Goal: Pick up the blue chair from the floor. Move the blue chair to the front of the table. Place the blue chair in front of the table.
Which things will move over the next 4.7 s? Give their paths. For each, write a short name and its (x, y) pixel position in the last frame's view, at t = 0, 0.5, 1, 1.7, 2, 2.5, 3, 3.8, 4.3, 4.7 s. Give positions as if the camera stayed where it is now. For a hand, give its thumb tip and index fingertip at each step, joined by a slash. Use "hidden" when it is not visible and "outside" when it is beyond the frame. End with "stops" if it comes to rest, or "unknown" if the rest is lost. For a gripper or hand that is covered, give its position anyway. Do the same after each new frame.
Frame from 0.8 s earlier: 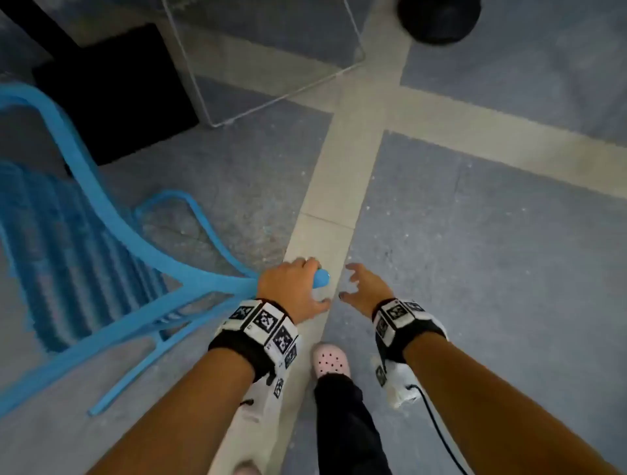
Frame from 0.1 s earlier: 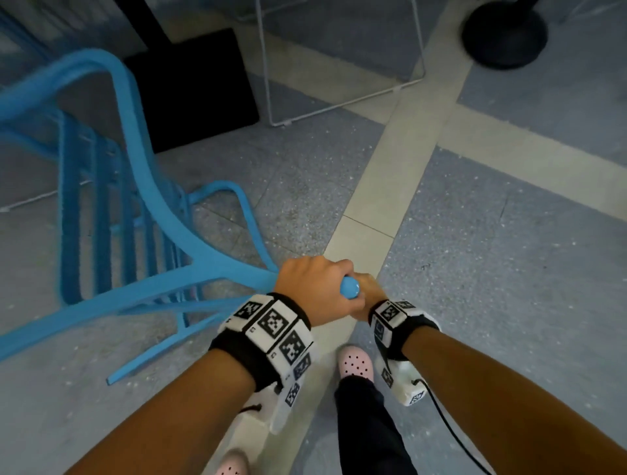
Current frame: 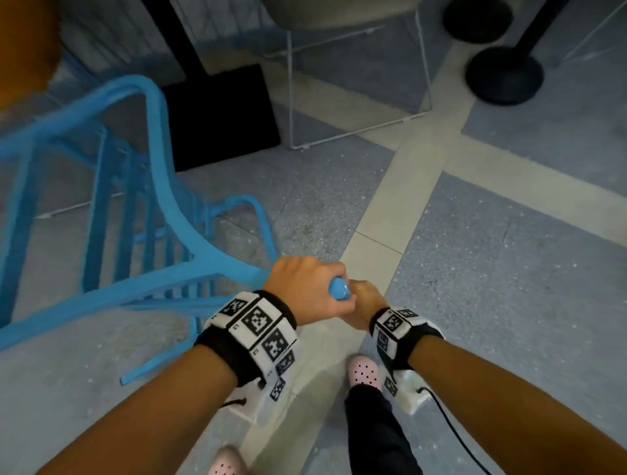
blue slatted chair: (167, 255) outside outside outside outside outside outside outside outside outside
right hand: (339, 307)/(334, 294) outside outside outside outside outside outside (69, 396)/(108, 359) (89, 311)/(107, 267) (215, 331)/(224, 300)

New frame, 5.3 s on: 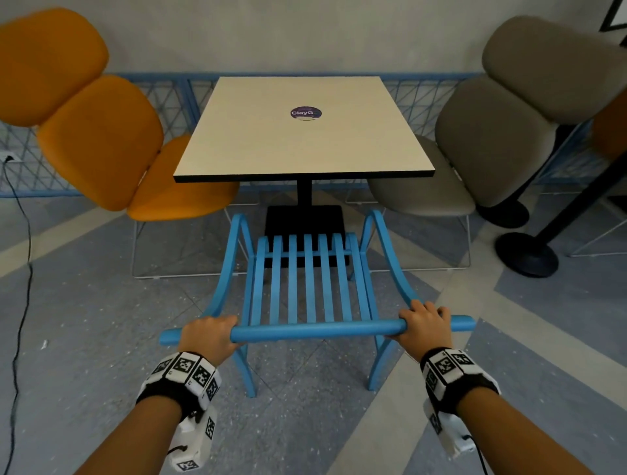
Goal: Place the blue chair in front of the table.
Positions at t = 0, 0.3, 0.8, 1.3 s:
left hand: (249, 336)/(231, 335) (247, 340)/(231, 337) (245, 343)/(230, 341) (247, 350)/(237, 336)
right hand: (392, 367)/(407, 347) (387, 337)/(401, 328) (387, 337)/(400, 331) (391, 370)/(403, 350)

